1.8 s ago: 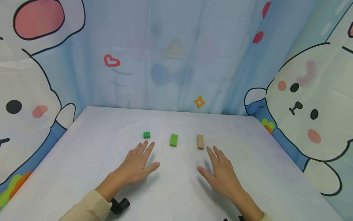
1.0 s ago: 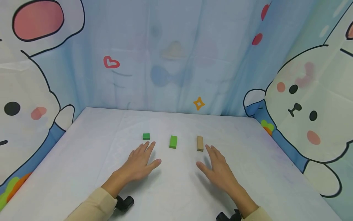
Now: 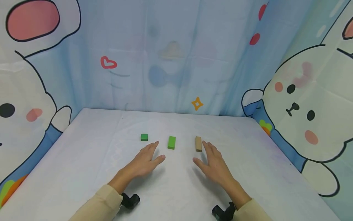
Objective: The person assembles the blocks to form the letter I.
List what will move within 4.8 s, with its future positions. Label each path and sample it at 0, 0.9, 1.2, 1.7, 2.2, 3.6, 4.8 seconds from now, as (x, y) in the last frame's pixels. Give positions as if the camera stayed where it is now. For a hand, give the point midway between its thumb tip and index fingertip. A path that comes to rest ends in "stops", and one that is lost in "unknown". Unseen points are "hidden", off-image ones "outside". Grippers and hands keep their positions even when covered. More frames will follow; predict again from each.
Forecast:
left hand: (172, 147) (174, 144) (175, 144) (176, 145) (177, 143) (180, 141) (182, 141)

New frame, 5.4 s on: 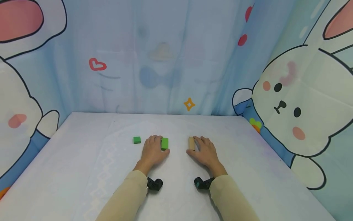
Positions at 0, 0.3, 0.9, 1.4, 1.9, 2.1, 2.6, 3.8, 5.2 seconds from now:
light green rectangular block: (165, 144) (165, 144) (165, 143) (165, 143) (165, 146) (165, 146) (165, 147) (165, 152) (164, 158)
left hand: (175, 142) (175, 142) (175, 141) (175, 141) (176, 143) (176, 144) (176, 145) (176, 150) (175, 156)

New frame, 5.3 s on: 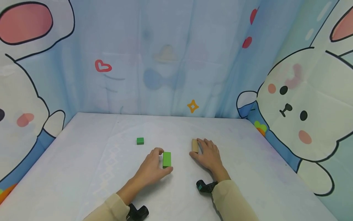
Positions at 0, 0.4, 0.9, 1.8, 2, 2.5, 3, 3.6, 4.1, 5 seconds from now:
light green rectangular block: (167, 160) (167, 161) (166, 165) (165, 170) (166, 173) (168, 178) stops
left hand: (178, 158) (178, 160) (178, 163) (176, 169) (177, 171) (179, 177) (180, 178) (179, 178) (179, 176) (177, 179)

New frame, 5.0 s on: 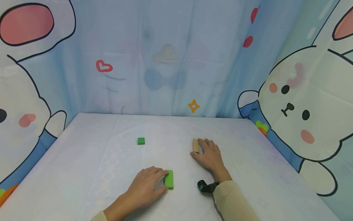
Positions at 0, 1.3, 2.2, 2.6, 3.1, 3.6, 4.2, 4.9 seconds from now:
natural wood rectangular block: (196, 145) (196, 147) (193, 147) (190, 148) (184, 149) (179, 151) (173, 154) (170, 157)
right hand: (206, 144) (206, 145) (203, 145) (199, 146) (193, 147) (188, 149) (181, 153) (179, 155)

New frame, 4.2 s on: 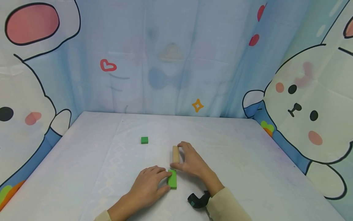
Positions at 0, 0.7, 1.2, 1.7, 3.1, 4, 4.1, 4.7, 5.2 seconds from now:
natural wood rectangular block: (176, 154) (173, 157) (172, 159) stops

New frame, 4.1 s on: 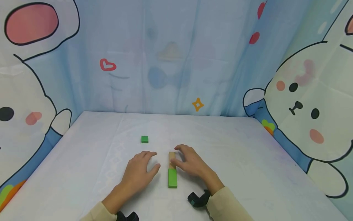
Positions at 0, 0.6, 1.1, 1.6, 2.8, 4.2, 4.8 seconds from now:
small dark green square block: (145, 139) (145, 139) (145, 139) (145, 139) (144, 139) (147, 138) (156, 139)
left hand: (168, 157) (157, 149) (151, 144) (150, 138) (152, 137) (156, 137) (165, 138)
right hand: (183, 152) (182, 154) (181, 155) (180, 158) (182, 167) stops

